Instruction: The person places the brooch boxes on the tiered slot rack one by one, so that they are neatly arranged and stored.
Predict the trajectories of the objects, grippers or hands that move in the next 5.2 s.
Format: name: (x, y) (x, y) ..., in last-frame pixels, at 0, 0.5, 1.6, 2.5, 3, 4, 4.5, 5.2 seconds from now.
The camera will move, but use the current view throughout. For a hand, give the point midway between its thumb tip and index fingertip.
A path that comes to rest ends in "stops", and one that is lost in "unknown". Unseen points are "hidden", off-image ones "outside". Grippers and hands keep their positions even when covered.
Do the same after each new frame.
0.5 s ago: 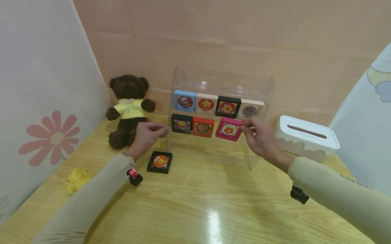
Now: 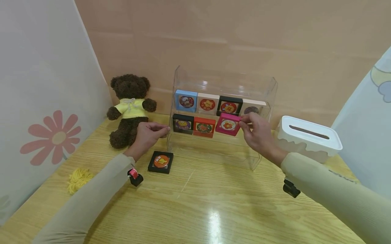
right hand: (244, 123) (241, 125) (241, 127) (237, 131) (203, 163) (175, 162) (170, 161) (172, 164)

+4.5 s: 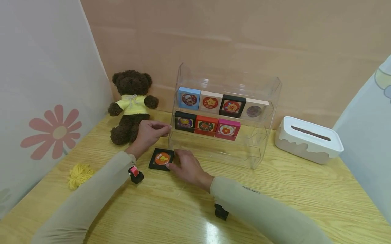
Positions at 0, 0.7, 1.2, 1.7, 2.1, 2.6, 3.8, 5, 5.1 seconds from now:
black brooch box with orange badge: (162, 159) (163, 165) (168, 169) (171, 174) (176, 177) (194, 172) (232, 157) (259, 125) (259, 122)
right hand: (172, 158) (173, 161) (177, 169) (180, 174) (188, 178) (207, 172) (247, 154) (276, 119) (277, 117)

